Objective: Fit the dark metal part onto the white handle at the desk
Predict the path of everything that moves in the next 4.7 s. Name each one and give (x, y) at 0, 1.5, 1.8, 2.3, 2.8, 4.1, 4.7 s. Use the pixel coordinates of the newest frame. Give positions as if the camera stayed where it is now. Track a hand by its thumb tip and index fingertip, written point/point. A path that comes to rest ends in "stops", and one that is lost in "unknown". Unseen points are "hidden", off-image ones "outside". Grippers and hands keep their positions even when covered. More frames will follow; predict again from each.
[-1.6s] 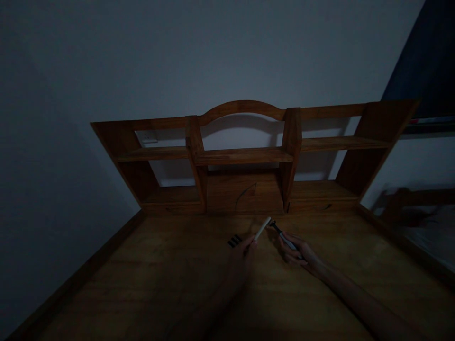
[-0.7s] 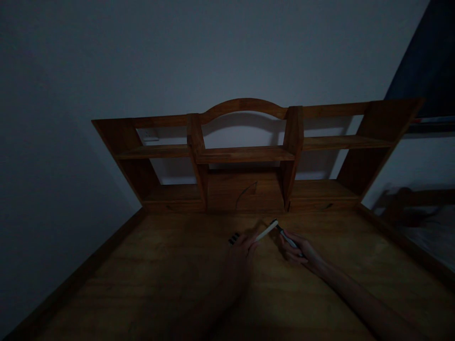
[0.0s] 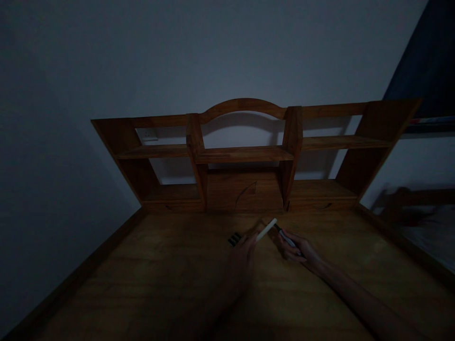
left hand: (253, 243)/(259, 233) (257, 241)/(261, 240) (257, 241)/(261, 244) (257, 241)/(261, 244) (256, 240)/(259, 243) stops
right hand: (283, 232)/(282, 243) (285, 231)/(285, 244) (285, 231)/(281, 240) (286, 231)/(280, 235) (287, 230)/(282, 234) stops

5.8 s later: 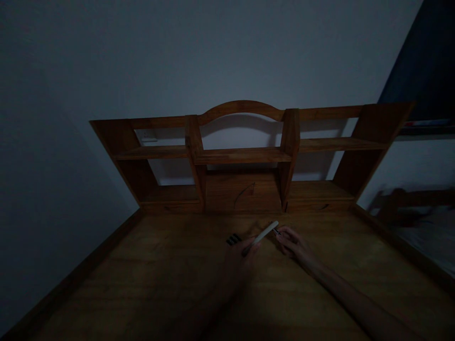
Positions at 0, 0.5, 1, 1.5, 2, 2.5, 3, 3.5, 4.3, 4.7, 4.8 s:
white-handled brush: (262, 236) (258, 234) (257, 233) (255, 230) (259, 233) (256, 232) (261, 235) (261, 236) (258, 235) (261, 237) (258, 235)
right hand: (280, 236)/(278, 235) (279, 236)/(277, 236) (281, 234)/(278, 236) (283, 231)/(277, 237) (285, 229)/(277, 234) (286, 229)/(277, 234) (285, 229)/(277, 234) (282, 232)/(276, 236) (282, 231)/(276, 237) stops

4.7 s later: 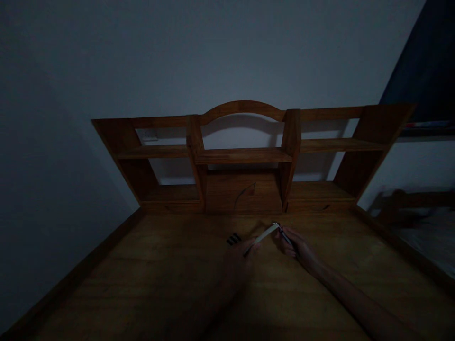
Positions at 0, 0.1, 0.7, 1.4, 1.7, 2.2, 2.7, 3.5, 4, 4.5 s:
black and silver razor handle: (286, 238) (286, 237) (290, 239) (291, 242) (290, 242) (291, 246) stops
right hand: (285, 230)/(278, 237) (285, 229)/(279, 238) (286, 229)/(281, 241) (286, 229)/(289, 248) (285, 230)/(288, 250) (284, 231)/(286, 249) stops

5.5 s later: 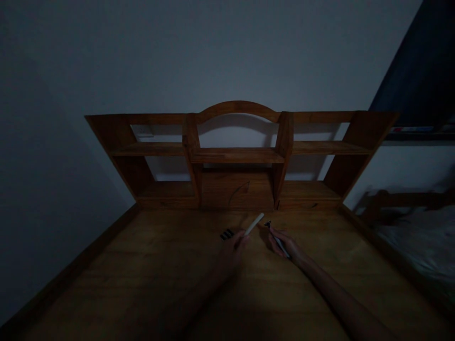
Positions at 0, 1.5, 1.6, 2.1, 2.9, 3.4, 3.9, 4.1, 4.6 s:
right hand: (272, 228)/(274, 247) (272, 228)/(275, 247) (273, 228)/(275, 246) (273, 227)/(275, 246) (274, 227)/(272, 245) (273, 230)/(269, 236) (274, 228)/(270, 238) (275, 228)/(272, 239) (275, 229)/(272, 242)

